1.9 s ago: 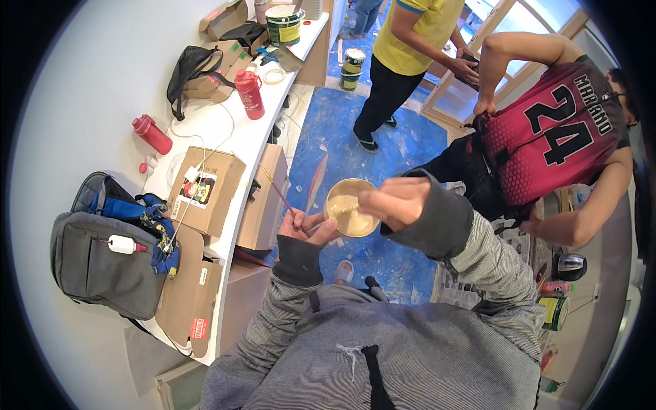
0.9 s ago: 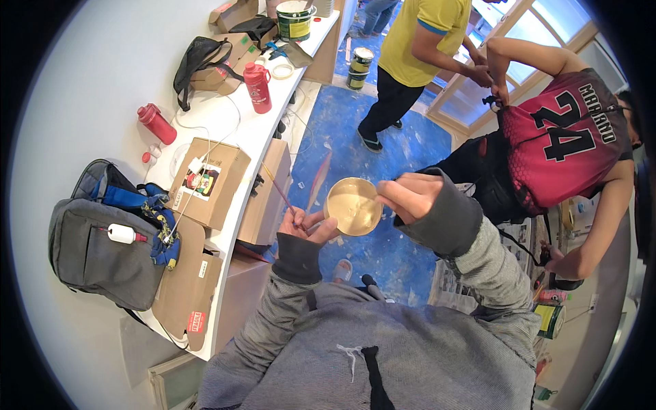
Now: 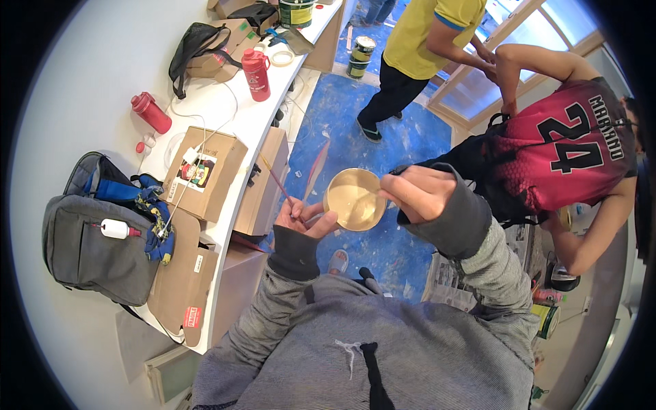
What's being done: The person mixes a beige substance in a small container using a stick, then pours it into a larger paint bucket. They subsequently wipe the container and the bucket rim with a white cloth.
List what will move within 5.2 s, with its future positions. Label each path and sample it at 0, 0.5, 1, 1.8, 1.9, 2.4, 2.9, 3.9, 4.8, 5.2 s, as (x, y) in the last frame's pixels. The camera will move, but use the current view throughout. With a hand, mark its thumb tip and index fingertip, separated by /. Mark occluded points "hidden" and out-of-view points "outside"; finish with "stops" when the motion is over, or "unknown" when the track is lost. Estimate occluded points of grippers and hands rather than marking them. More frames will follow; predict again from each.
paint-coated stirring stick: (364, 200) (345, 210) (344, 219) (363, 210) (365, 188) hidden hidden (378, 211) (380, 198) (363, 220)
thin red-handled paintbrush: (278, 182) (276, 181) (270, 184) (275, 180) (277, 180) (291, 171) (303, 173) (294, 172) (292, 174) (291, 180)
left hand: (331, 216)/(300, 210) (332, 219)/(301, 212) (321, 216)/(294, 212) (322, 215)/(295, 210) (324, 212)/(298, 208) (328, 206)/(303, 200) (335, 210)/(313, 202) (335, 212)/(307, 201) (335, 214)/(307, 205) (334, 219)/(306, 208)
right hand: (388, 203)/(386, 192) (369, 214)/(365, 202) (376, 221)/(364, 206) (386, 211)/(375, 187) (387, 201)/(379, 179) (379, 212)/(376, 191) (396, 203)/(391, 182) (406, 217)/(394, 198) (407, 208)/(395, 191) (399, 222)/(387, 206)

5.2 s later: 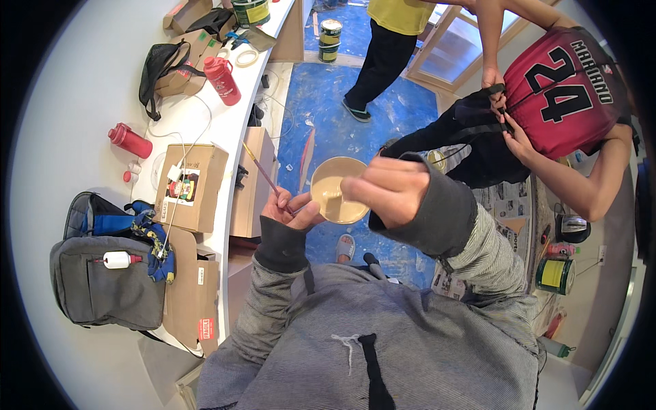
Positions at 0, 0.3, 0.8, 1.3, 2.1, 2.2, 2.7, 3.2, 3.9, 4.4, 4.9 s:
small round container of beige paint: (341, 190) (339, 194) (334, 194) (330, 193) (325, 185) (322, 185) (313, 186) (317, 189) (317, 187) (323, 186) (323, 185)
paint-coated stirring stick: (335, 203) (341, 185) (342, 183) (321, 192) (318, 182) (318, 182) (319, 184) (320, 186) (319, 187) (318, 188) (327, 178)
left hand: (314, 206)/(286, 200) (309, 210)/(284, 205) (306, 211)/(280, 207) (304, 209)/(278, 205) (303, 200)/(278, 199) (302, 200)/(278, 198) (294, 200)/(272, 198) (297, 203)/(275, 201) (298, 202)/(276, 201) stops
right hand: (375, 198)/(356, 184) (371, 197)/(358, 176) (372, 194)/(361, 171) (354, 202)/(339, 180) (345, 184)/(329, 166) (337, 198)/(321, 179) (319, 191)/(310, 174) (336, 181)/(326, 163) (338, 203)/(321, 187) (345, 191)/(328, 178) (350, 185)/(334, 174)

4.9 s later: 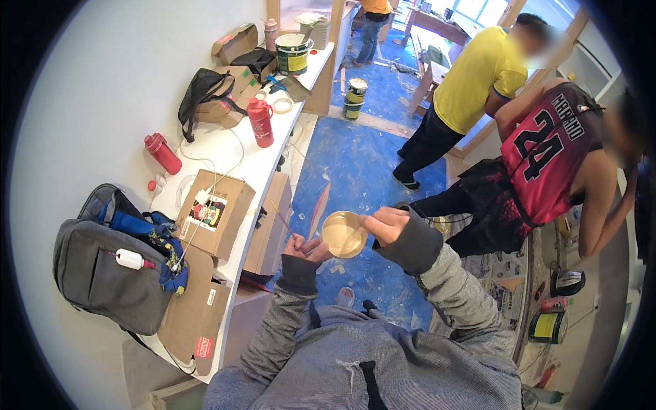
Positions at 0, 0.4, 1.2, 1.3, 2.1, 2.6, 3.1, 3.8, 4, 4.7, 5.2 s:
small round container of beige paint: (344, 234) (342, 234) (345, 235) (346, 235) (349, 240) (355, 243) (356, 244) (350, 242) (351, 240) (358, 243) (355, 244)
paint-coated stirring stick: (354, 227) (352, 226) (354, 231) (349, 239) (366, 238) hidden hidden (362, 240) (356, 249) (368, 241) (362, 237)
thin red-handled paintbrush: (286, 224) (282, 222) (286, 223) (286, 223) (293, 224) (307, 222) (305, 228) (294, 230) (293, 226) (296, 227) (294, 232)
left hand: (325, 246)/(304, 243) (323, 248)/(302, 245) (325, 247)/(303, 244) (326, 247)/(303, 244) (329, 249)/(308, 244) (336, 249)/(315, 244) (338, 253)/(317, 248) (331, 253)/(308, 249) stops
right hand: (371, 235)/(360, 224) (370, 232)/(362, 221) (371, 233)/(363, 224) (370, 239)/(362, 230) (381, 244)/(373, 228) (384, 246)/(382, 232) (380, 257)/(373, 241) (378, 247)/(372, 231) (376, 250)/(368, 237) (380, 239)/(380, 231) (380, 235)/(374, 227)

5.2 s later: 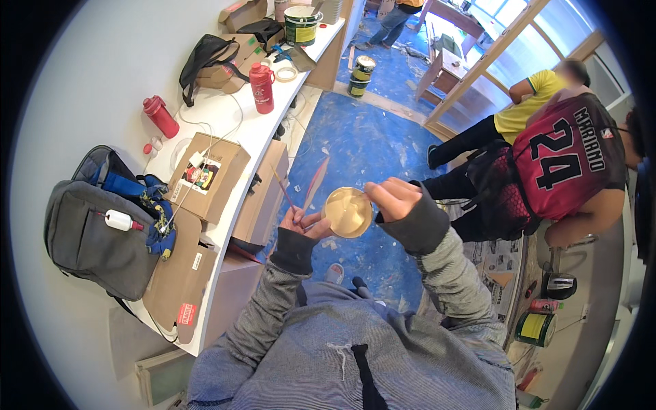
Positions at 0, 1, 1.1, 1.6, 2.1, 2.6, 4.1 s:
small round container of beige paint: (347, 212) (337, 208) (338, 207) (336, 209) (334, 211) (334, 209) (326, 205)
paint-coated stirring stick: (356, 202) (339, 198) (338, 213) (347, 214) (338, 202) (337, 211) (324, 206)
thin red-handled paintbrush: (285, 195) (272, 188) (272, 187) (272, 191) (269, 193) stops
left hand: (324, 221)/(301, 216) (317, 219)/(293, 214) (316, 218)/(292, 214) (315, 220)/(292, 216) (312, 222)/(290, 219) (310, 220)/(289, 217) (306, 215)/(283, 214)
right hand: (374, 202)/(369, 192) (349, 200)/(347, 190) (355, 208)/(349, 199) (363, 204)/(361, 197) (354, 202)/(346, 194) (356, 207)/(346, 198) (348, 203)/(334, 194)

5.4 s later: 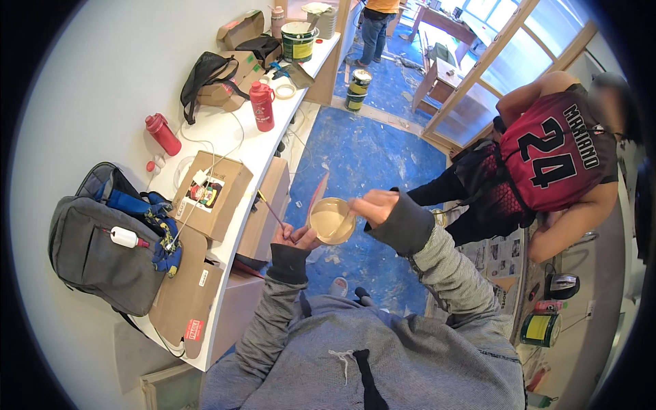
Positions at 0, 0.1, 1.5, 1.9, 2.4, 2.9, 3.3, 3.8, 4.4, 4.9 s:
small round container of beige paint: (332, 220) (332, 220) (330, 211) (328, 208) (318, 206) (304, 206) (310, 191) (341, 165) (374, 155) (387, 144)
paint-coated stirring stick: (343, 215) (333, 213) (339, 199) (333, 193) (309, 185) (280, 197) (301, 186) (351, 148) (385, 134) (401, 121)
thin red-handled paintbrush: (273, 212) (273, 211) (272, 200) (271, 189) (264, 179) (254, 183) (258, 170) (289, 149) (326, 140) (343, 125)
left hand: (313, 231)/(291, 231) (313, 231)/(291, 230) (311, 221)/(290, 219) (307, 216)/(288, 213) (296, 212)/(278, 207) (282, 211)/(266, 206) (289, 198)/(272, 195) (323, 171)/(304, 170) (359, 160)/(338, 159) (372, 146)/(354, 145)
right hand: (367, 216)/(352, 209) (359, 213)/(346, 205) (354, 202)/(346, 194) (351, 197)/(339, 188) (322, 192)/(317, 183) (299, 199)/(291, 189) (321, 181)/(312, 175) (368, 148)/(360, 139) (396, 138)/(391, 128) (408, 125)/(406, 115)

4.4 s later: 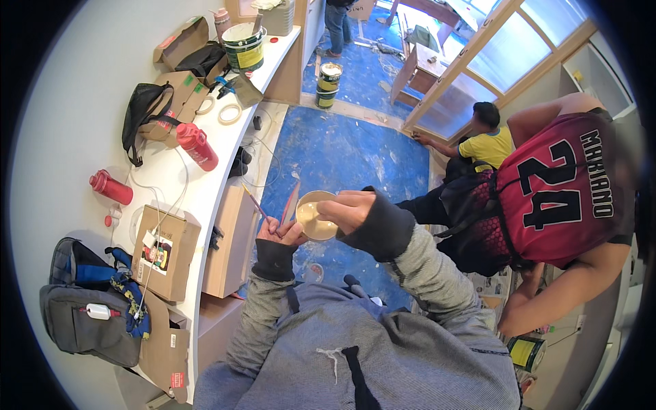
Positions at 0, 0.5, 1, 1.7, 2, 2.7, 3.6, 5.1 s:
small round container of beige paint: (319, 215) (337, 196) (330, 133) (316, 89) (315, 86) (314, 80) (311, 79) (316, 78)
paint-coated stirring stick: (318, 216) (348, 181) (322, 112) (318, 64) (313, 61) (313, 58) (309, 53) (320, 52)
thin red-handled paintbrush: (257, 205) (278, 179) (281, 119) (273, 79) (272, 76) (272, 71) stops
left hand: (298, 227)/(276, 226) (316, 204)/(295, 202) (311, 137)/(293, 137) (299, 93)/(283, 94) (298, 89)/(283, 91) (297, 83)/(283, 84) (293, 81)/(279, 83) (299, 80)/(284, 82)
right hand: (335, 218)/(325, 210) (358, 185)/(353, 172) (338, 122)/(332, 104) (330, 67)/(320, 58) (328, 62)/(320, 54) (328, 58)/(318, 51) (325, 56)/(317, 47) (332, 53)/(323, 47)

